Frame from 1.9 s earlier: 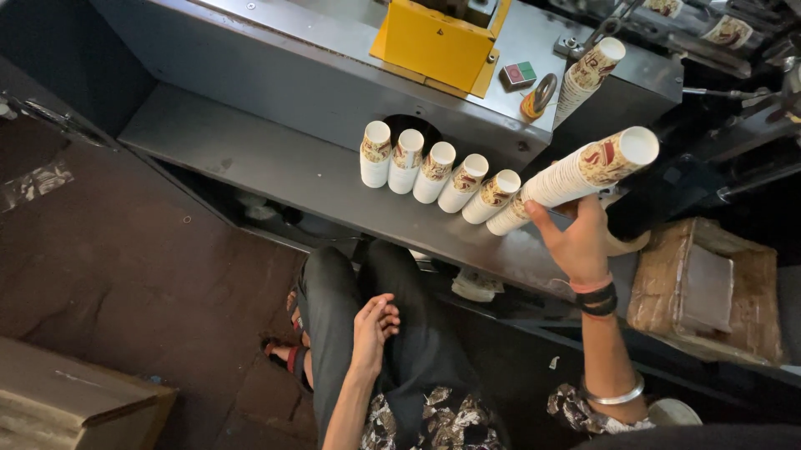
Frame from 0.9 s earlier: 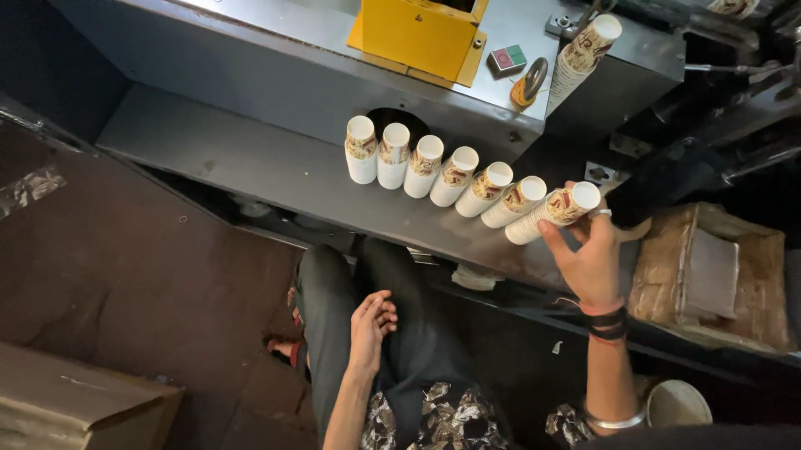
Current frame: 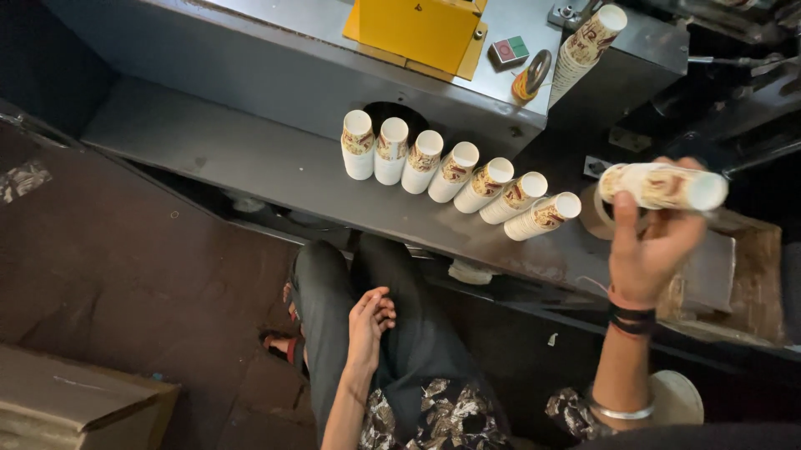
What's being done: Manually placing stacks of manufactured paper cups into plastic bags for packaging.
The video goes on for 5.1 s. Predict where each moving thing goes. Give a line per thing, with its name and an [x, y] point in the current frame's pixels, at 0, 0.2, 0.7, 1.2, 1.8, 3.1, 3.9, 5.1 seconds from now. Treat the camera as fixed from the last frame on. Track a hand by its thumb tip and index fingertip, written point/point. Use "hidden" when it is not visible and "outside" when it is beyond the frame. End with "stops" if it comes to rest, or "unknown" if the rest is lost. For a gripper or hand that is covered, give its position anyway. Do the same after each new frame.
stack of printed paper cups: [542, 217] [542, 217] [542, 217] [558, 223] [573, 247] [575, 240] [548, 218] [395, 189]
stack of printed paper cups: [661, 188] [576, 191] [558, 172] stops
right hand: [611, 200]/[672, 171] [568, 208]/[603, 169] [578, 191]/[609, 164] [552, 230]/[572, 208] [551, 249]/[580, 241] [563, 234]/[585, 217] [522, 229]/[551, 212] [369, 205]/[394, 177]

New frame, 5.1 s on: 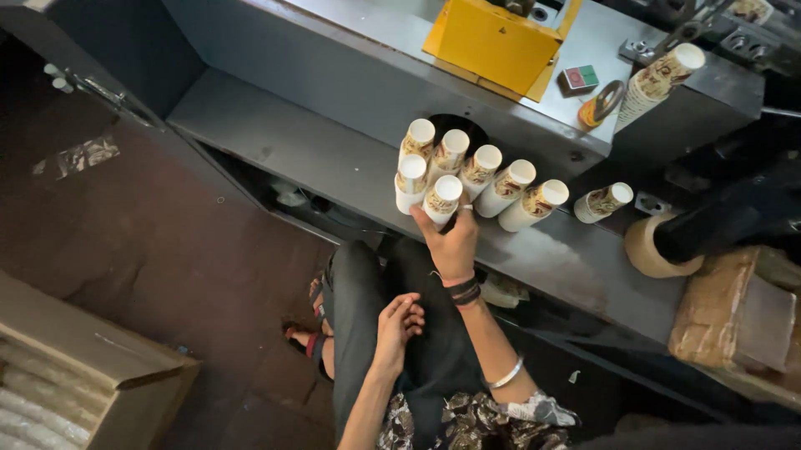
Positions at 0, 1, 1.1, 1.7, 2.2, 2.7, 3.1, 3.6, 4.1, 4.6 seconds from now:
stack of printed paper cups: [602, 202] [602, 202] [602, 202] [717, 26] hidden hidden hidden hidden hidden hidden
stack of printed paper cups: [655, 84] [655, 84] [655, 84] [666, 70] [659, 199] [617, 205] [629, 199] [751, 207] [612, 250] [619, 246]
right hand: [414, 213]/[442, 190] [594, 228]/[633, 220] [605, 207]/[662, 197] [667, 57]/[737, 35] [614, 221]/[654, 208] [568, 232]/[594, 215] [577, 229]/[603, 211] [635, 234]/[688, 199] [587, 261]/[623, 231] [595, 259]/[634, 227]

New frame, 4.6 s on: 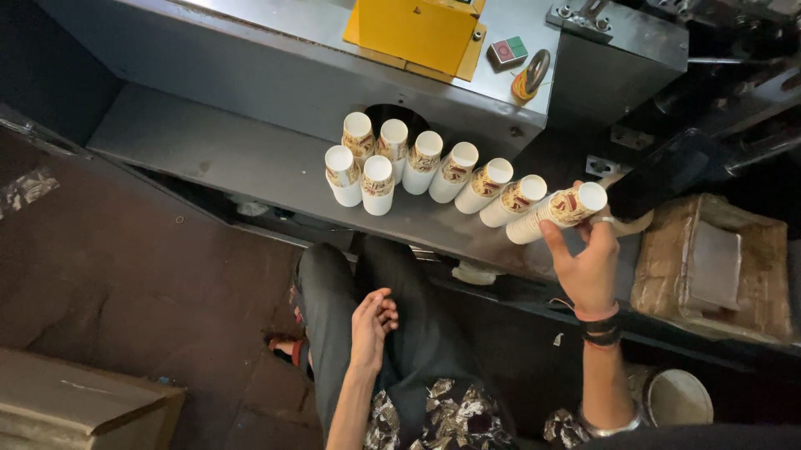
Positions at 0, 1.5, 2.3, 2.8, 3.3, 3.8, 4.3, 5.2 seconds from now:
stack of printed paper cups: [563, 210] [557, 177] stops
stack of printed paper cups: [531, 226] [543, 220] [633, 232] [574, 249] [615, 245] [549, 216] [541, 219] [541, 219]
right hand: [543, 226]/[574, 189] [587, 214]/[606, 191] [598, 240]/[626, 219] [545, 258]/[582, 249] [575, 249]/[613, 226] [517, 236]/[543, 225] [536, 250]/[554, 230] [712, 265]/[712, 255]

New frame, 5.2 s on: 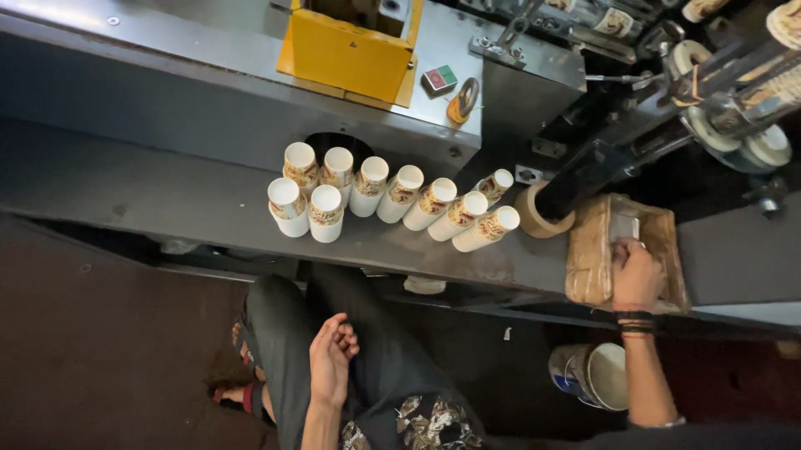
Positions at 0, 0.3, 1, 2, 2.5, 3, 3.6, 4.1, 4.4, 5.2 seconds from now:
bunch of clear plastic bags: [623, 229] [635, 227] [368, 332] [281, 388] [359, 374] [364, 383] [358, 389] [355, 365] [341, 377] [384, 388]
left hand: [333, 322]/[344, 317] [332, 321]/[345, 316] [369, 374]/[377, 348] [220, 387]/[201, 370] [334, 426]/[325, 396] [369, 380]/[373, 383] [368, 380]/[377, 377] [377, 391]/[369, 370] [352, 358]/[350, 345] [389, 396]/[389, 390]
right hand: [620, 250]/[620, 241] [644, 236]/[643, 239] [401, 310]/[390, 311] [345, 391]/[337, 385] [388, 318]/[383, 313] [376, 350]/[371, 343] [364, 366]/[363, 353] [398, 337]/[403, 342] [351, 352]/[341, 352] [388, 406]/[383, 404]

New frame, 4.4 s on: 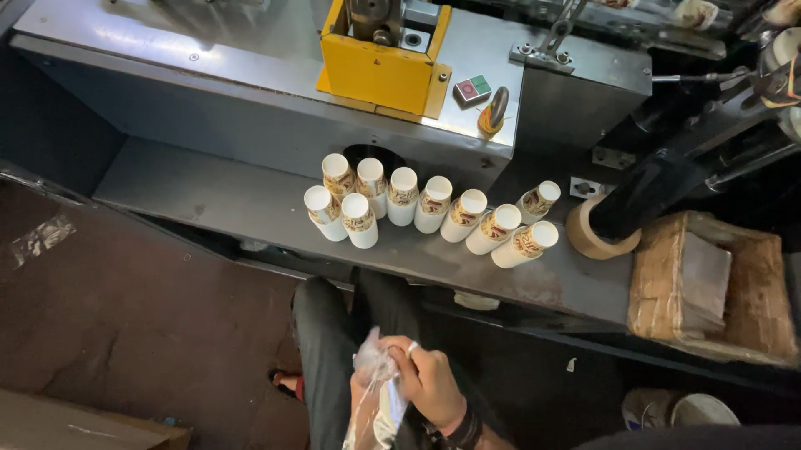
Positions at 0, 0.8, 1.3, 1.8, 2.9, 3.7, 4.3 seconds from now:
stack of printed paper cups: [524, 245] [524, 245] [524, 245] [448, 369] outside hidden hidden
bunch of clear plastic bags: [377, 381] [420, 399] [479, 256] [426, 310] outside [369, 383] [354, 367]
clear plastic bag: hidden hidden [554, 269] [451, 371] outside hidden hidden
left hand: [391, 365]/[390, 352] [424, 408]/[425, 402] [524, 279]/[524, 272] [447, 328]/[448, 330] outside [370, 381]/[379, 385] [360, 366]/[377, 371]
right hand: [386, 358]/[377, 357] [421, 418]/[417, 415] [553, 251]/[550, 243] [477, 333]/[472, 326] [431, 326]/[416, 329] [388, 371]/[388, 374] [403, 367]/[407, 379]

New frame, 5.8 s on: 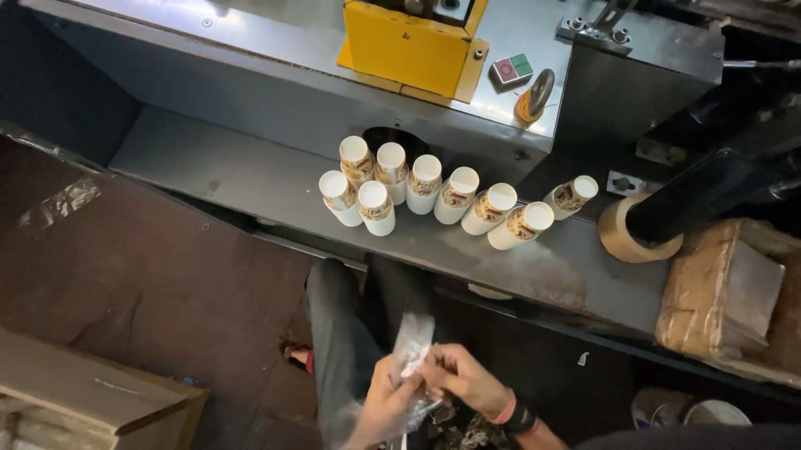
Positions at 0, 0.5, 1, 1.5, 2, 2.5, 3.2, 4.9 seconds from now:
stack of printed paper cups: [521, 225] [521, 225] [516, 303] [401, 410] [391, 425] hidden hidden hidden
bunch of clear plastic bags: [411, 356] [430, 308] [457, 298] [389, 374] [368, 376] [205, 412] [379, 377] [389, 372]
clear plastic bag: [425, 397] [506, 354] [498, 338] [402, 404] [389, 419] hidden hidden hidden
left hand: [417, 373]/[421, 366] [473, 337]/[473, 334] [477, 301]/[481, 306] [399, 405]/[403, 387] [375, 400]/[382, 370] [352, 376]/[330, 353] [377, 389]/[353, 335] [401, 391]/[417, 395]
right hand: [429, 371]/[423, 381] [517, 324]/[513, 323] [497, 283]/[509, 269] [410, 383]/[410, 397] [382, 420]/[368, 382] [387, 356]/[378, 340] [379, 382]/[368, 355] unknown

